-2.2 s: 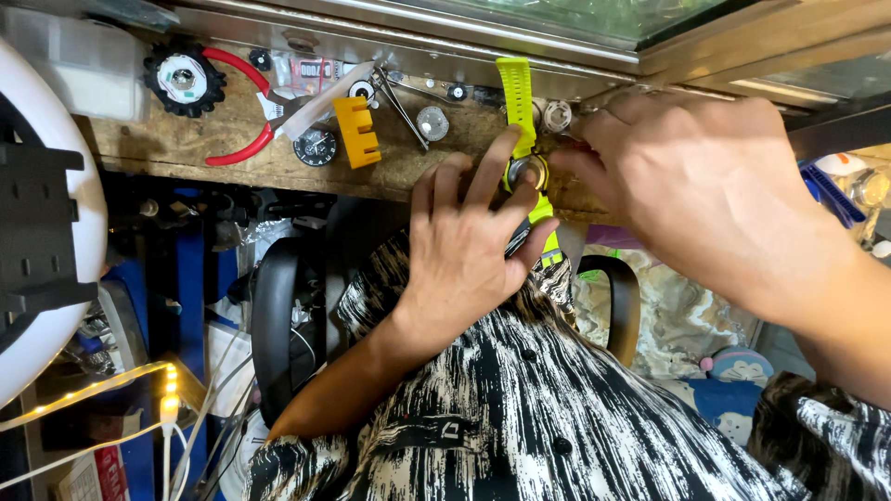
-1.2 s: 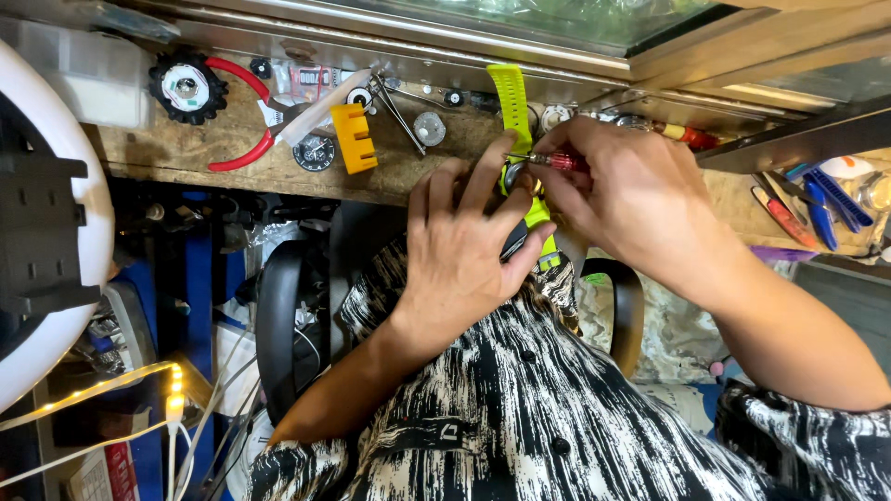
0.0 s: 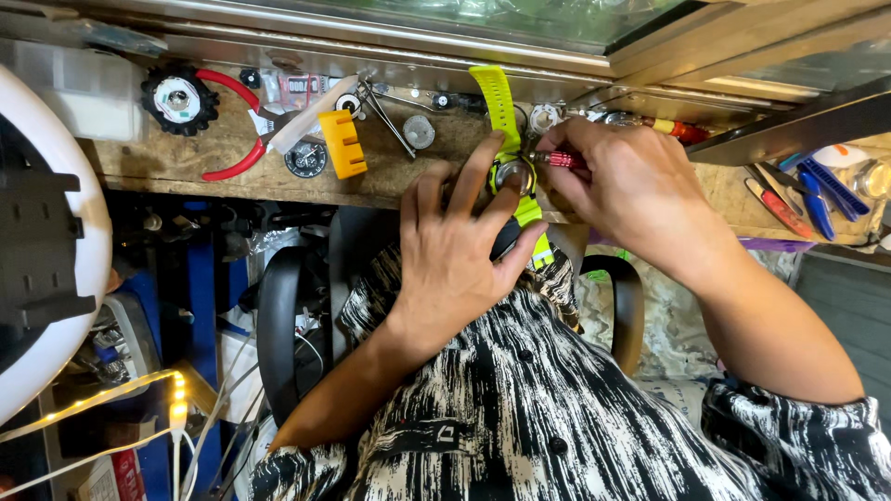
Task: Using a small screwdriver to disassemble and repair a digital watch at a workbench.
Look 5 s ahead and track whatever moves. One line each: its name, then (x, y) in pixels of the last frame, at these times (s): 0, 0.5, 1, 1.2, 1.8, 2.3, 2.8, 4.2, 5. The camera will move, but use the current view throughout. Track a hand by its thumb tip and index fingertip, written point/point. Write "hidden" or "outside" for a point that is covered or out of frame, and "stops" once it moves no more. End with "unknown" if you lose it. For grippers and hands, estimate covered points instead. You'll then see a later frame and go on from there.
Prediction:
small red screwdriver: (560, 159) (602, 177) (595, 196) (593, 195) (594, 193) (593, 194) (583, 194) (567, 192) (558, 195)
right hand: (550, 173)/(555, 143) (604, 197)/(595, 169) (578, 213)/(571, 190) (574, 209)/(571, 186) (571, 209)/(570, 181) (571, 209)/(573, 184) (560, 204)/(581, 204) (538, 213)/(592, 196) (545, 203)/(560, 190)

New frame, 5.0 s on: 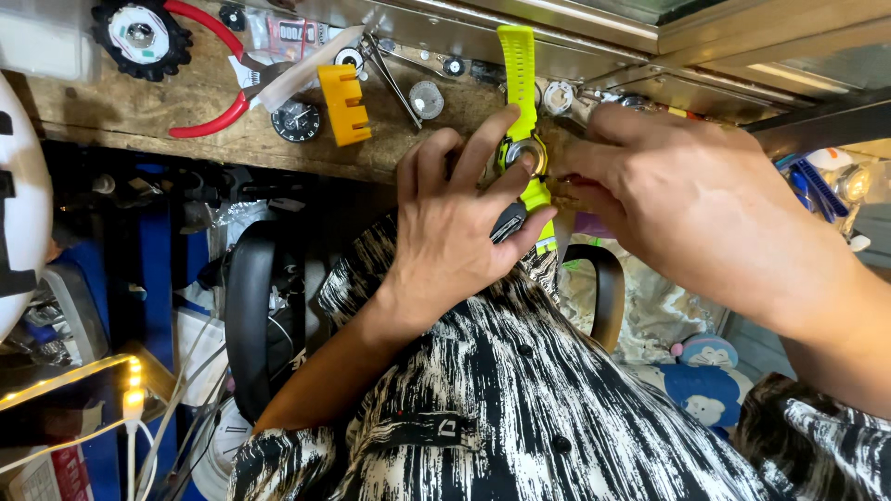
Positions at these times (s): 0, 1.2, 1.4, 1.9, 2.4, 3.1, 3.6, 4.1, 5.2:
small red screwdriver: (574, 180) (609, 172) (595, 170) (566, 178) (555, 176) (626, 185) (620, 187) (572, 180) hidden
right hand: (561, 187)/(576, 175) (589, 203)/(608, 166) (554, 188)/(569, 176) (541, 195)/(552, 188) (538, 195)/(554, 179) (616, 207)/(597, 171) (602, 207)/(592, 178) (601, 210)/(584, 186) (571, 199)/(590, 182)

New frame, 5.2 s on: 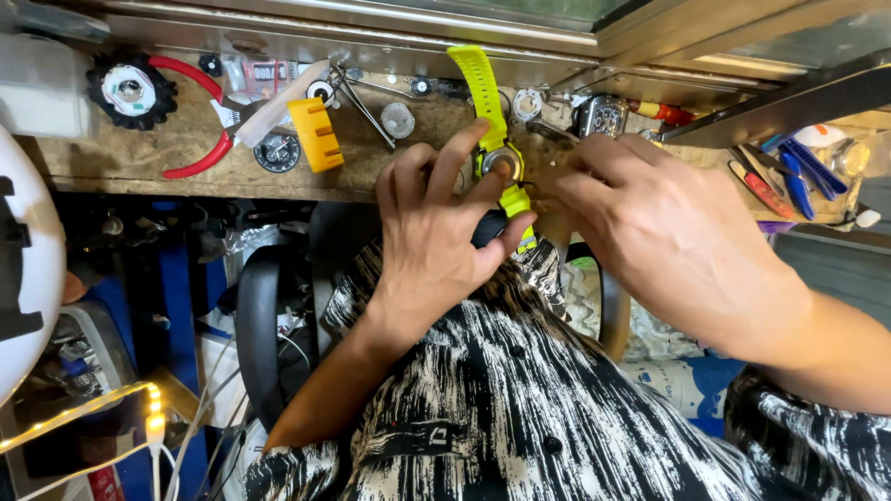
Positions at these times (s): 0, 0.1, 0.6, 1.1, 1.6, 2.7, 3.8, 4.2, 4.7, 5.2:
small red screwdriver: hidden hidden (555, 186) (560, 180) (580, 173) (548, 184) (568, 171) (555, 179) (613, 171) (597, 187)
round metal watch case back: (500, 166) (500, 165) (501, 166) (502, 163) (504, 164) (500, 164) (503, 167) (508, 164) (557, 153) (540, 178)
left hand: (533, 213)/(505, 171) (531, 212)/(503, 174) (535, 215)/(508, 171) (536, 213)/(510, 172) (536, 217)/(511, 174) (522, 223)/(515, 170) (530, 219)/(502, 119) (511, 217)/(504, 118) (540, 216)/(504, 123) (545, 223)/(504, 127)
right hand: (547, 204)/(565, 186) (566, 204)/(551, 184) (550, 198)/(589, 197) (570, 188)/(565, 161) (566, 189)/(583, 164) (526, 199)/(538, 180) (536, 171)/(549, 141) (508, 188)/(538, 151) (580, 158)/(586, 148) (572, 172)/(593, 156)

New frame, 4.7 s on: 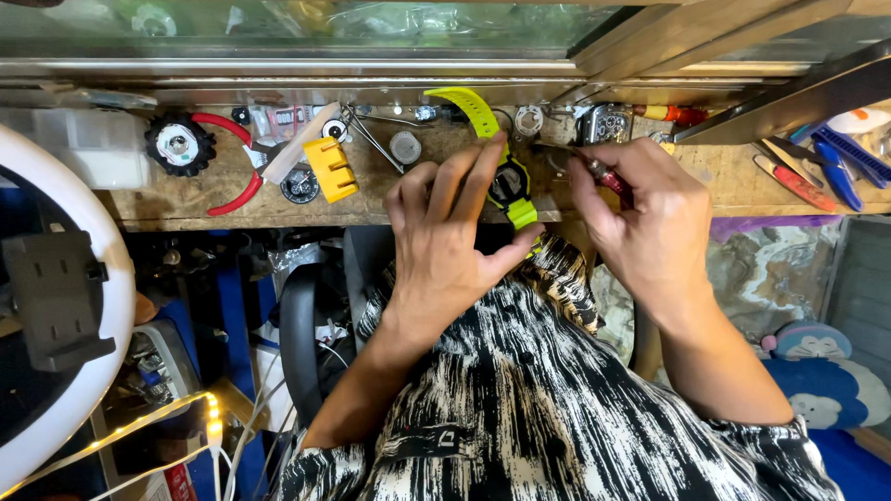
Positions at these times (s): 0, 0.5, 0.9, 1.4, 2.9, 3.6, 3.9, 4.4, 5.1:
small red screwdriver: (608, 178) (596, 195) (583, 234) (587, 233) (572, 190) (550, 173) (545, 173) (561, 193) (549, 200)
neon yellow digital watch: (507, 181) (506, 181) (506, 182) (500, 192) (476, 178) stops
round metal watch case back: (557, 164) (543, 189) stops
round digital watch module: (508, 181) (508, 181) (505, 181) (500, 185) (473, 176) (473, 176) stops
left hand: (542, 226)/(497, 142) (546, 232)/(497, 147) (511, 205)/(498, 153) (463, 199)/(451, 128) (508, 204)/(476, 182) (504, 202)/(475, 186) (507, 205)/(475, 184) (508, 202)/(465, 160) (507, 206)/(467, 161)
right hand: (575, 169)/(581, 158) (570, 181)/(590, 165) (541, 240)/(559, 201) (551, 242)/(555, 218) (546, 202)/(549, 171) (517, 184)/(530, 166) (515, 186)/(520, 169) (537, 203)/(533, 184) (541, 205)/(532, 187)

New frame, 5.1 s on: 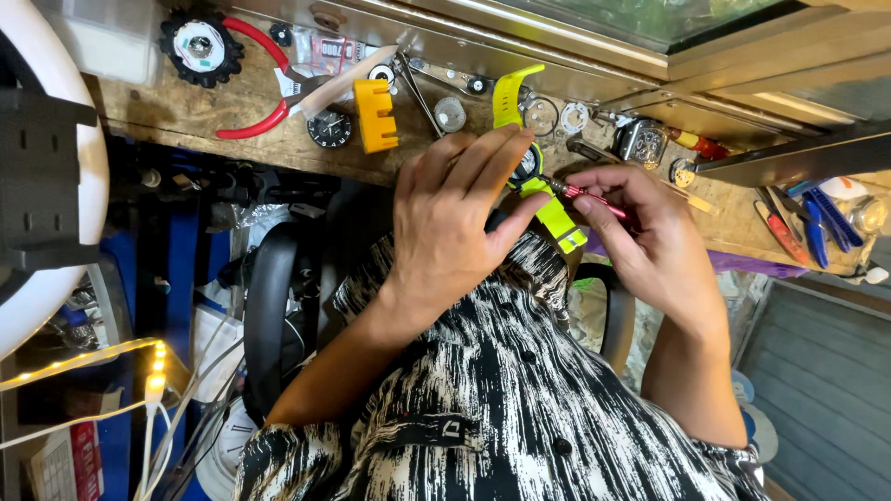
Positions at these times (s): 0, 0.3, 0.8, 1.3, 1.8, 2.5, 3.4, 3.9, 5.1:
small red screwdriver: (588, 199) (589, 199) (581, 200) (634, 184) (563, 161) (597, 151) (605, 182) (602, 194) (624, 217)
neon yellow digital watch: (525, 166) (524, 164) (529, 163) (529, 162) (518, 162) (522, 162) (496, 108) (505, 114) (507, 110)
round digital watch module: (526, 164) (527, 162) (536, 161) (534, 161) (522, 165) (572, 162) (583, 198) (574, 205) (590, 222)
left hand: (551, 194)/(526, 139) (552, 193)/(526, 134) (551, 192)/(531, 142) (554, 199)/(531, 140) (556, 202)/(503, 96) (549, 204)/(500, 89) (451, 127)/(442, 88) (480, 143)/(461, 127) (567, 226)/(582, 176)
right hand: (580, 202)/(573, 183) (582, 203)/(572, 182) (574, 205)/(567, 180) (605, 202)/(606, 166) (539, 183)/(533, 142) (571, 191)/(572, 154) (576, 191)/(603, 166) (580, 200)/(602, 179) (591, 218)/(622, 198)

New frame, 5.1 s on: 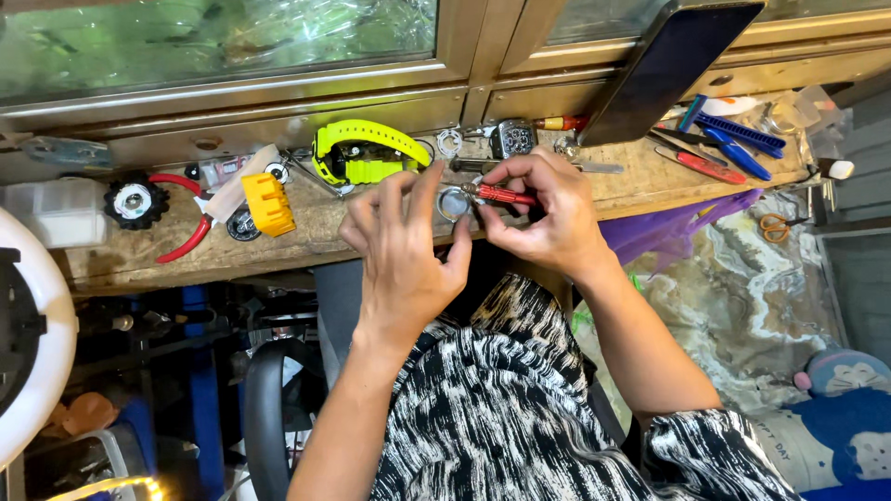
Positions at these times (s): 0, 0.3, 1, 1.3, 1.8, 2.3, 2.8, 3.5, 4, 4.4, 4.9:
small red screwdriver: (501, 195) (494, 195) (479, 196) (473, 194) (473, 193) (550, 176) (513, 161) (501, 163) (506, 160) (503, 171) (502, 176)
round digital watch module: (476, 212) (470, 207) (452, 203) (451, 202) (449, 200) (451, 197) (451, 198) (452, 199) (452, 199) (458, 203) (457, 206)
left hand: (461, 224)/(442, 174) (459, 223)/(434, 186) (449, 229)/(431, 189) (446, 230)/(427, 190) (446, 229)/(429, 190) (454, 213)/(449, 187) (453, 209)/(447, 190) (453, 210)/(449, 193) (457, 212)/(452, 193) (462, 214)/(457, 200) (462, 215)/(458, 200)
right hand: (477, 208)/(488, 179) (468, 211)/(479, 183) (458, 221)/(464, 187) (455, 221)/(461, 188) (458, 216)/(459, 184) (535, 188)/(536, 166) (515, 161)/(499, 156) (502, 158)/(490, 156) (479, 177)/(490, 161) (486, 178)/(550, 180) (480, 189)/(553, 178)

